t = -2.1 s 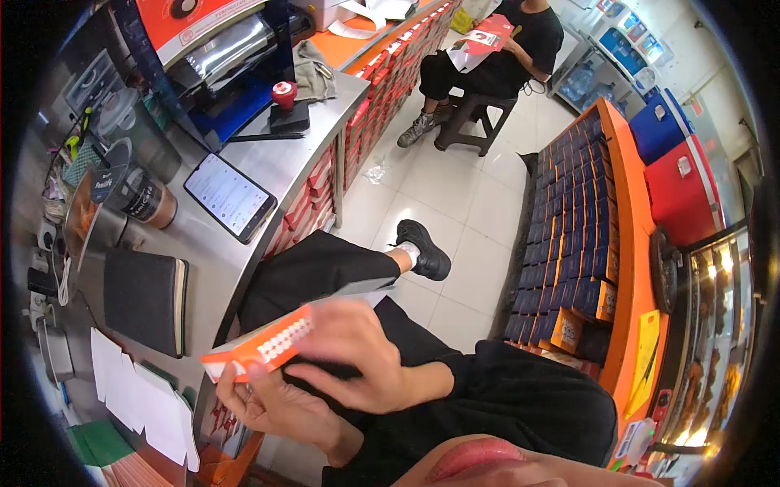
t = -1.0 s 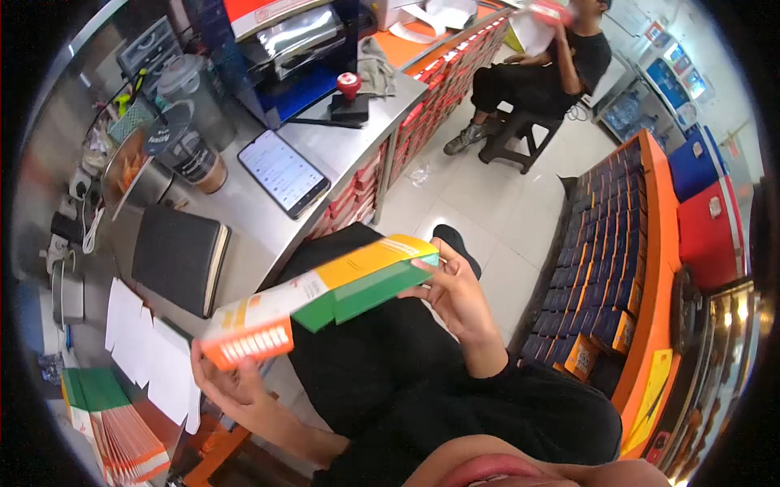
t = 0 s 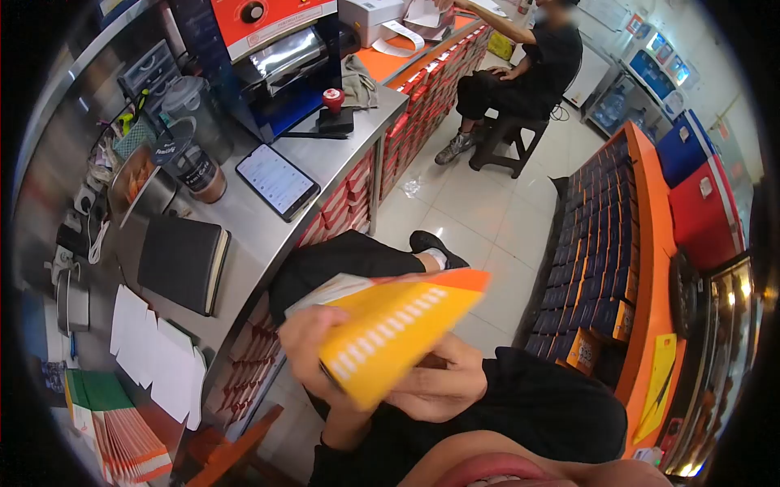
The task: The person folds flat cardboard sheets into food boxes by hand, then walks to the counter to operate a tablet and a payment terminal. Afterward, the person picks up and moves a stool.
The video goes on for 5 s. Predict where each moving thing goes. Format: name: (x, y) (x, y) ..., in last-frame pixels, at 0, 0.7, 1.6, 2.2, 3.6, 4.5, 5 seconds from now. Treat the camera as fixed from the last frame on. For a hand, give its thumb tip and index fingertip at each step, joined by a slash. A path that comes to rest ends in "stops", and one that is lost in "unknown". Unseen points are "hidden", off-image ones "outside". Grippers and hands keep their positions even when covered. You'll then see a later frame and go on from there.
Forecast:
orange, yellow and green cardboard food box: (388, 326) (366, 265) (362, 329) (351, 335) (346, 337) (300, 345) (301, 356)
left hand: (361, 361)/(326, 313) (362, 300)/(370, 278) (311, 305)/(308, 307) (299, 323)/(299, 325) (305, 322)/(312, 330) (255, 332)/(250, 335) (285, 340)/(270, 326)
right hand: (375, 385)/(369, 372) (414, 262)/(425, 228) (338, 299)/(346, 292) (323, 317)/(335, 310) (323, 317)/(323, 303) (321, 301)/(313, 265) (323, 315)/(298, 299)

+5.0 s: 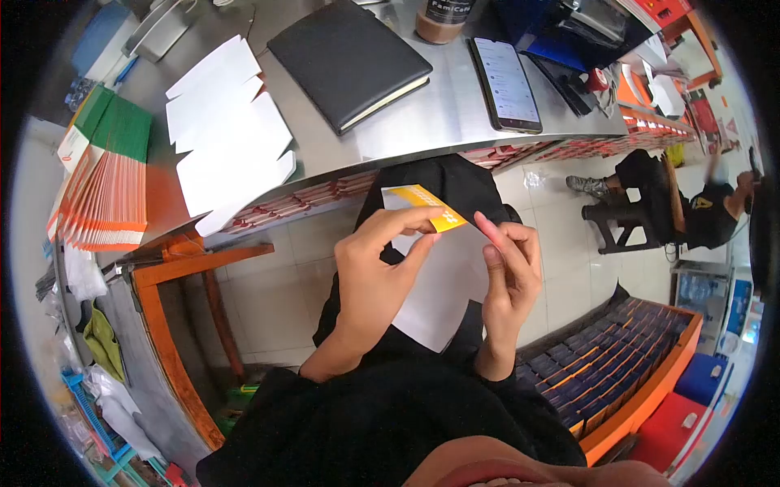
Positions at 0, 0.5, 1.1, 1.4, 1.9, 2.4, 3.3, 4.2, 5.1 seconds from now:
orange, yellow and green cardboard food box: (433, 268) (467, 255) (476, 277) (506, 313) (513, 418) (533, 450) (554, 331) (550, 298) (468, 398)
left hand: (428, 238)/(431, 212) (483, 258)/(485, 227) (465, 299)/(462, 279) (486, 325)/(480, 309) (479, 417)/(467, 400) (484, 477)/(476, 467) (478, 328)/(513, 308) (490, 308)/(490, 311) (438, 364)/(444, 355)
right hand: (485, 248)/(488, 217) (504, 259)/(543, 216) (489, 316)/(540, 303) (518, 347)/(557, 340) (512, 441)/(542, 439) (445, 477)/(464, 471) (535, 337)/(544, 323) (518, 319)/(530, 310) (458, 406)/(487, 387)

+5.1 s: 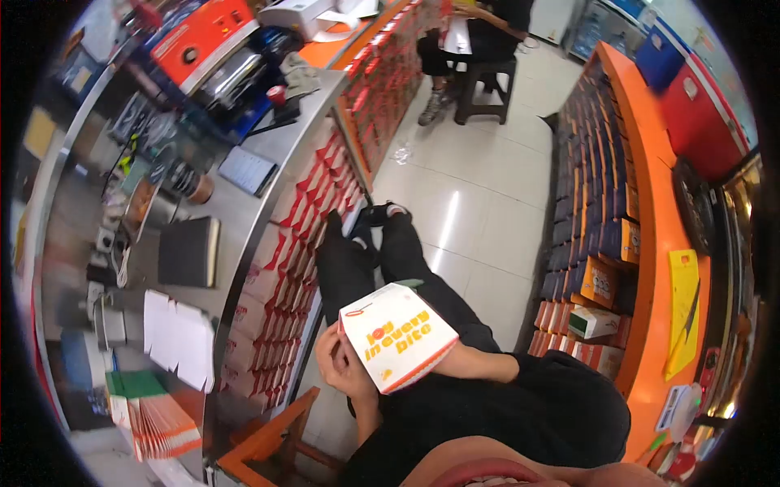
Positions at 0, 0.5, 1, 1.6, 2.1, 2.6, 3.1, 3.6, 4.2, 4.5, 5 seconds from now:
orange, yellow and green cardboard food box: (396, 336) (352, 337) (305, 333) (360, 291) (390, 307) (328, 295) (314, 133) outside outside outside outside
left hand: (345, 336)/(340, 328) (338, 347)/(333, 346) (312, 317)/(300, 315) (382, 281)/(364, 258) (393, 331)/(394, 297) (340, 284)/(341, 263) (343, 111)/(347, 115) outside outside outside outside
right hand: (388, 348)/(385, 317) (394, 305)/(366, 269) (362, 311)/(329, 301) (416, 269)/(420, 237) (445, 289)/(471, 252) (367, 264)/(370, 245) (360, 119)/(362, 114) outside outside outside outside

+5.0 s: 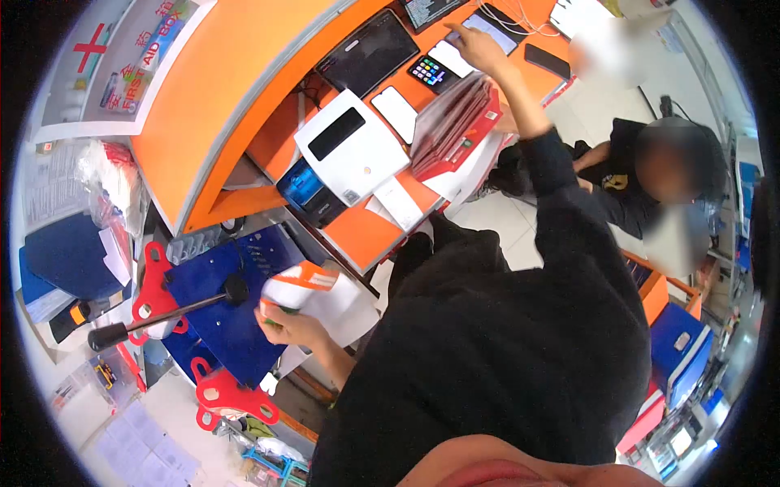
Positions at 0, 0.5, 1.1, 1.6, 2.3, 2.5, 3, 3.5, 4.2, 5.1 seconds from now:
orange, yellow and green cardboard food box: (317, 298) (337, 294) (377, 274) (374, 272) (345, 277) (367, 280) (357, 288) (348, 370) (344, 455) (206, 441)
left hand: (263, 305)/(271, 296) (300, 297)/(306, 305) (320, 305)/(333, 299) (345, 268)/(351, 260) (335, 278)/(337, 281) (353, 291)/(339, 290) (359, 295)/(349, 294) (359, 388)/(359, 372) (347, 469)/(345, 455) (213, 446)/(206, 440)
right hand: (449, 36)/(446, 22) (461, 65)/(437, 52) (477, 59)/(467, 39) (470, 61)/(449, 46) (470, 60)/(451, 45) (481, 47)/(473, 26) (473, 46)/(462, 30) (366, 385)/(348, 368) (310, 356)/(295, 347) (295, 347)/(282, 334)

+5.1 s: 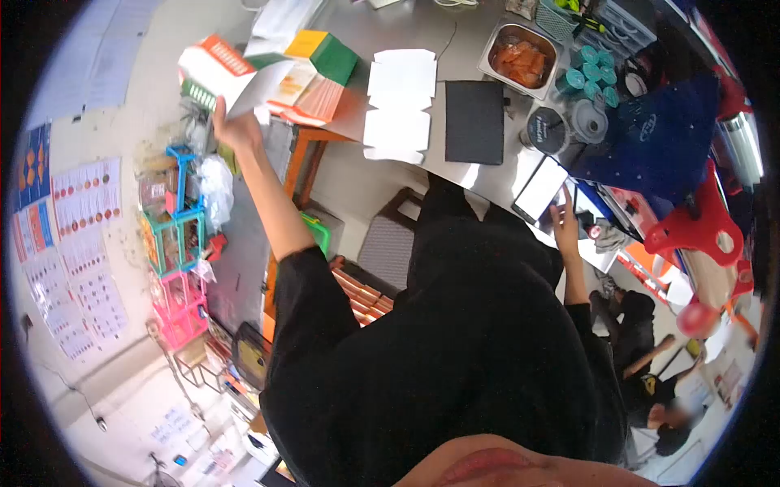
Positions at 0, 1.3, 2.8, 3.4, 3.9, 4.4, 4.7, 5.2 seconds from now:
orange, yellow and green cardboard food box: (232, 78) (319, 61) (361, 72) stops
white paper receipt: hidden hidden hidden (708, 229) (694, 203) (704, 221) (710, 234) (679, 314)
left hand: (220, 100)/(218, 81) (334, 42)/(328, 27) (626, 300)/(627, 304) (637, 298)/(641, 297) (643, 297)/(647, 293) (661, 238)/(679, 221) (657, 231)/(674, 211) (703, 270)/(695, 251)
right hand: (554, 207)/(566, 186) (413, 151)/(411, 138) (592, 315)/(597, 305) (689, 266)/(691, 259) (688, 213)/(699, 180) (707, 212)/(709, 195) (710, 228)/(713, 216) (679, 304)/(681, 298)

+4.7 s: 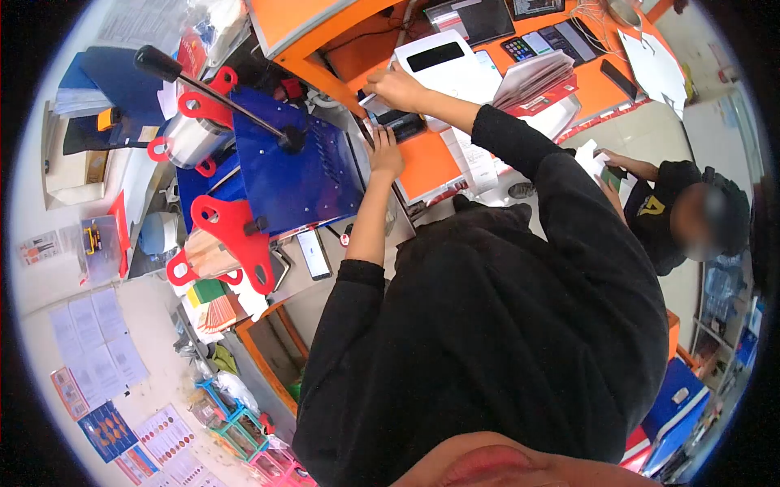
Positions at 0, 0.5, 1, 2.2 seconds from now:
white paper receipt: (375, 105) (441, 190) (439, 162) (425, 384)
left hand: (399, 157)/(386, 127) (401, 131)/(414, 120) (443, 174)/(434, 155) (420, 387)/(420, 384)
right hand: (378, 97)/(364, 90) (434, 183)/(430, 176) (450, 156)/(454, 118) (380, 345)/(385, 346)

